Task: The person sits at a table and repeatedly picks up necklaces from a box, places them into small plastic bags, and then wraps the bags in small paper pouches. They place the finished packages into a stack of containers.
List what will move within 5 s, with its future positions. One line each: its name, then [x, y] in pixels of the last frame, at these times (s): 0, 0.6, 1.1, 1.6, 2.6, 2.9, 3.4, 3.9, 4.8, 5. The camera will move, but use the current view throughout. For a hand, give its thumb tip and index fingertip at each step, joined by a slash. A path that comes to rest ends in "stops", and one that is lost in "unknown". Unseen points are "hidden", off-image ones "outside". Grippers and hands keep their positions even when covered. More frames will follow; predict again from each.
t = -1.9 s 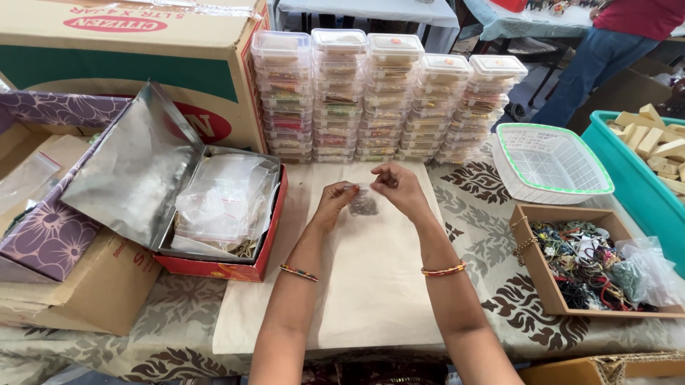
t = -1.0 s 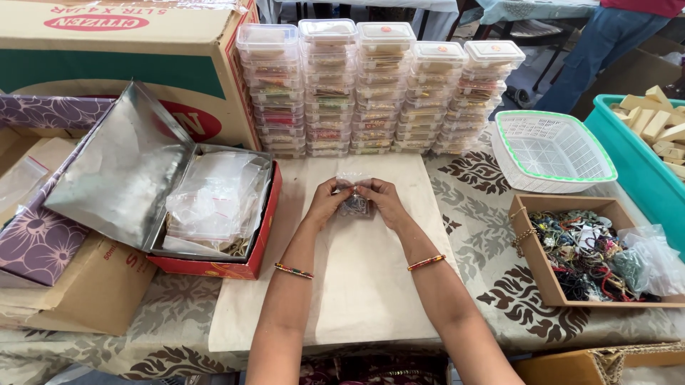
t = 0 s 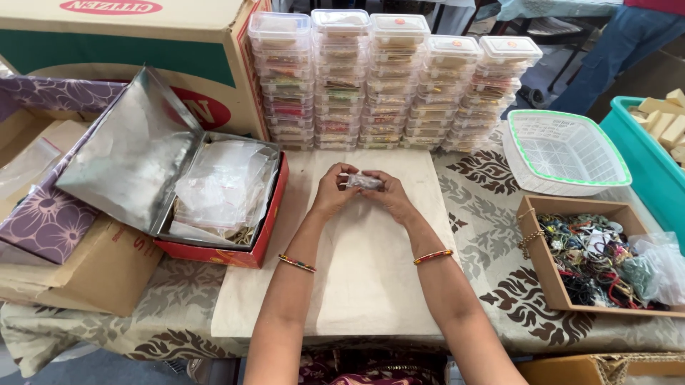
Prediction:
small clear plastic bag with dark necklace: [362, 182] [360, 186] [358, 187] [358, 188] [358, 188] [359, 188] [359, 187] [359, 190] [393, 171] [386, 173]
beige drawstring pouch: hidden hidden hidden hidden hidden [228, 220] [227, 200] [226, 177] [363, 193] [349, 180]
bunch of empty clear zip bags: [225, 184] [228, 181] [224, 176] [207, 170] [214, 172] [219, 167] [225, 186] stops
left hand: [358, 189]/[356, 172] [231, 184]/[221, 160] [200, 161]/[205, 150] [241, 207]/[235, 180] [230, 221]/[230, 209] [234, 197]/[229, 191] [233, 232]/[233, 225] [206, 158]/[202, 159] [355, 201]/[354, 194] [343, 185]/[343, 177]
right hand: [363, 194]/[363, 175] [357, 194]/[357, 182] [355, 196]/[356, 184] [355, 196]/[356, 185] [356, 196]/[357, 185] [357, 197]/[357, 185] [357, 197]/[358, 186] [357, 198]/[357, 187] [391, 173]/[397, 167] [384, 177]/[391, 170]

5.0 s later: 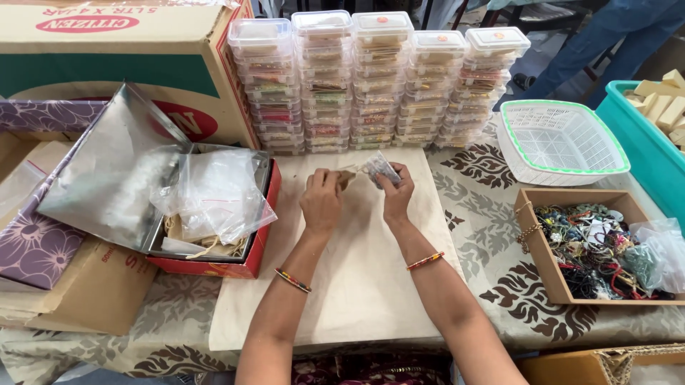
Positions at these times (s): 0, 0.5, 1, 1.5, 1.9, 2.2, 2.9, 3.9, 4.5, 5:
small clear plastic bag with dark necklace: [381, 169] [354, 197] [356, 195] [352, 201] [353, 201] hidden hidden hidden hidden hidden
beige drawstring pouch: [344, 179] [340, 178] [335, 177] [338, 180] [336, 180] [341, 182] [341, 184] [345, 192] [345, 194] [349, 207]
left hand: [338, 183]/[338, 175] [338, 205]/[342, 180] [341, 202]/[349, 182] [338, 199]/[333, 181] [357, 212]/[348, 188] [339, 202]/[340, 192] [329, 204]/[321, 199] [340, 197]/[342, 184] [347, 199]/[338, 171] [348, 195]/[352, 183]
right hand: [379, 173]/[386, 166] [354, 198]/[355, 194] [356, 190]/[358, 189] [353, 193]/[358, 181] [359, 191]/[363, 183] [358, 199]/[357, 194] [370, 199]/[371, 194] [349, 218]/[346, 200] [350, 199]/[352, 183] [357, 187]/[351, 182]

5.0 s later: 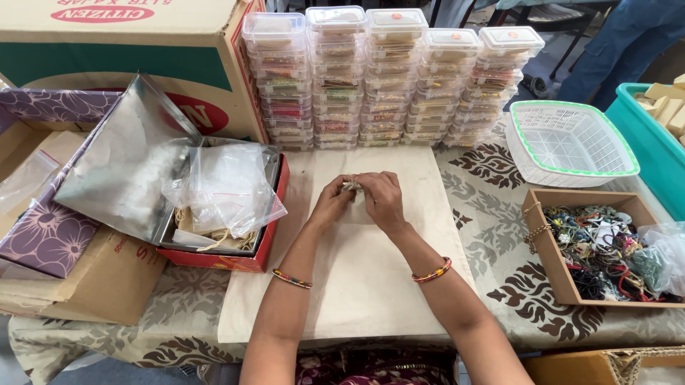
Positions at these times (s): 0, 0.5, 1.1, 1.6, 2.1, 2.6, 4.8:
beige drawstring pouch: [354, 203] [355, 207] [358, 211] [358, 208] [352, 207] [352, 206] [370, 200]
left hand: [353, 192]/[357, 179] [348, 188]/[350, 179] [346, 194]/[347, 189] [349, 199]/[351, 179] [348, 204]/[346, 193] [347, 204]/[347, 191] [364, 209]/[367, 190]
right hand: [364, 183]/[358, 177] [369, 197]/[369, 182] [356, 194]/[353, 182] [356, 200]/[362, 179] [355, 204]/[354, 190] [359, 200]/[357, 188] unknown

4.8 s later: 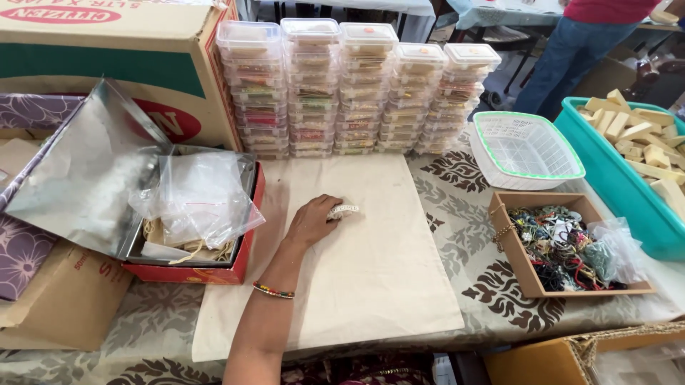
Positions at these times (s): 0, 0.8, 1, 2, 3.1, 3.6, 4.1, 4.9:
beige drawstring pouch: [342, 211] [342, 211] [343, 210] [318, 198] [346, 217] [342, 230] [349, 236] [344, 247]
left hand: [337, 220]/[339, 201] [337, 220]/[339, 202] [336, 219]/[339, 202] [321, 207]/[316, 189] [337, 222]/[341, 209] [332, 240]/[338, 226] [339, 249]/[338, 224] [335, 268]/[337, 238]

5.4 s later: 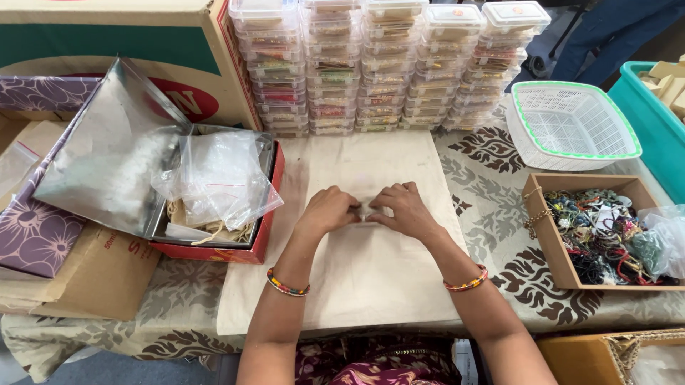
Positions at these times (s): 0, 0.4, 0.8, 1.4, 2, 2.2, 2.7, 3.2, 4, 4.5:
beige drawstring pouch: [364, 211] [366, 202] [370, 203] [369, 189] [461, 44] [477, 7] hidden hidden hidden hidden
clear plastic container with hinged lid: [364, 211] [367, 202] [370, 202] [368, 189] [459, 39] [473, 2] outside [453, 4] stops
green beaded necklace with gold chain: hidden hidden hidden hidden hidden hidden hidden hidden [569, 213] [585, 151]
left hand: [354, 220]/[356, 209] [356, 214]/[352, 156] [359, 228]/[364, 189] [362, 193]/[365, 175] [363, 184]/[347, 152] [365, 185]/[356, 157] [368, 187]/[363, 171] [362, 197]/[362, 185] [356, 195]/[356, 184] [362, 198]/[363, 187]
right hand: [370, 222]/[371, 206] [370, 217]/[388, 167] [375, 216]/[374, 194] [380, 199]/[378, 177] [468, 71]/[478, 55] [493, 15]/outside [468, 8]/outside [548, 133]/[551, 110] [567, 200]/[570, 198] [641, 81]/[645, 82]

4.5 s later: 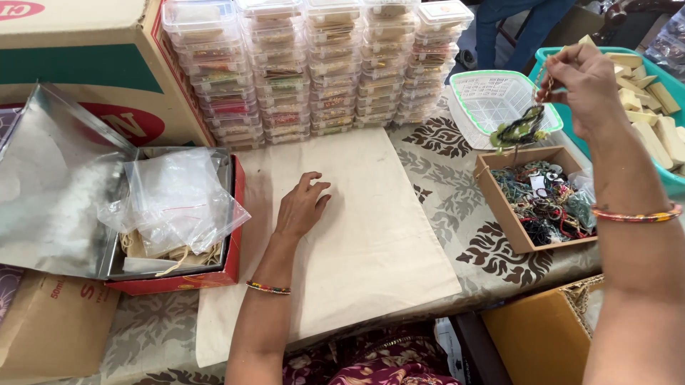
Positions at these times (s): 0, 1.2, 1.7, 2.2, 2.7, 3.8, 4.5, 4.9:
green beaded necklace with gold chain: [519, 129] [326, 209] [342, 202] [431, 142] [516, 124] stops
thin dark beaded necklace: [528, 122] [365, 215] [365, 215] [365, 215] [363, 214] [333, 202] [313, 193] [325, 192]
left hand: [327, 198]/[326, 187] [308, 194]/[301, 178] [337, 192]/[330, 165] [361, 217]/[354, 193] [343, 205]/[335, 203] [323, 183]/[331, 184] [311, 176]/[308, 173] [317, 180]/[325, 184]
right hand: [554, 64]/[558, 65] [461, 229]/[453, 223] [421, 198]/[418, 157] [434, 146]/[432, 138] [377, 162]/[372, 141] [331, 175]/[334, 171] [318, 198]/[315, 193] [329, 174]/[333, 170]

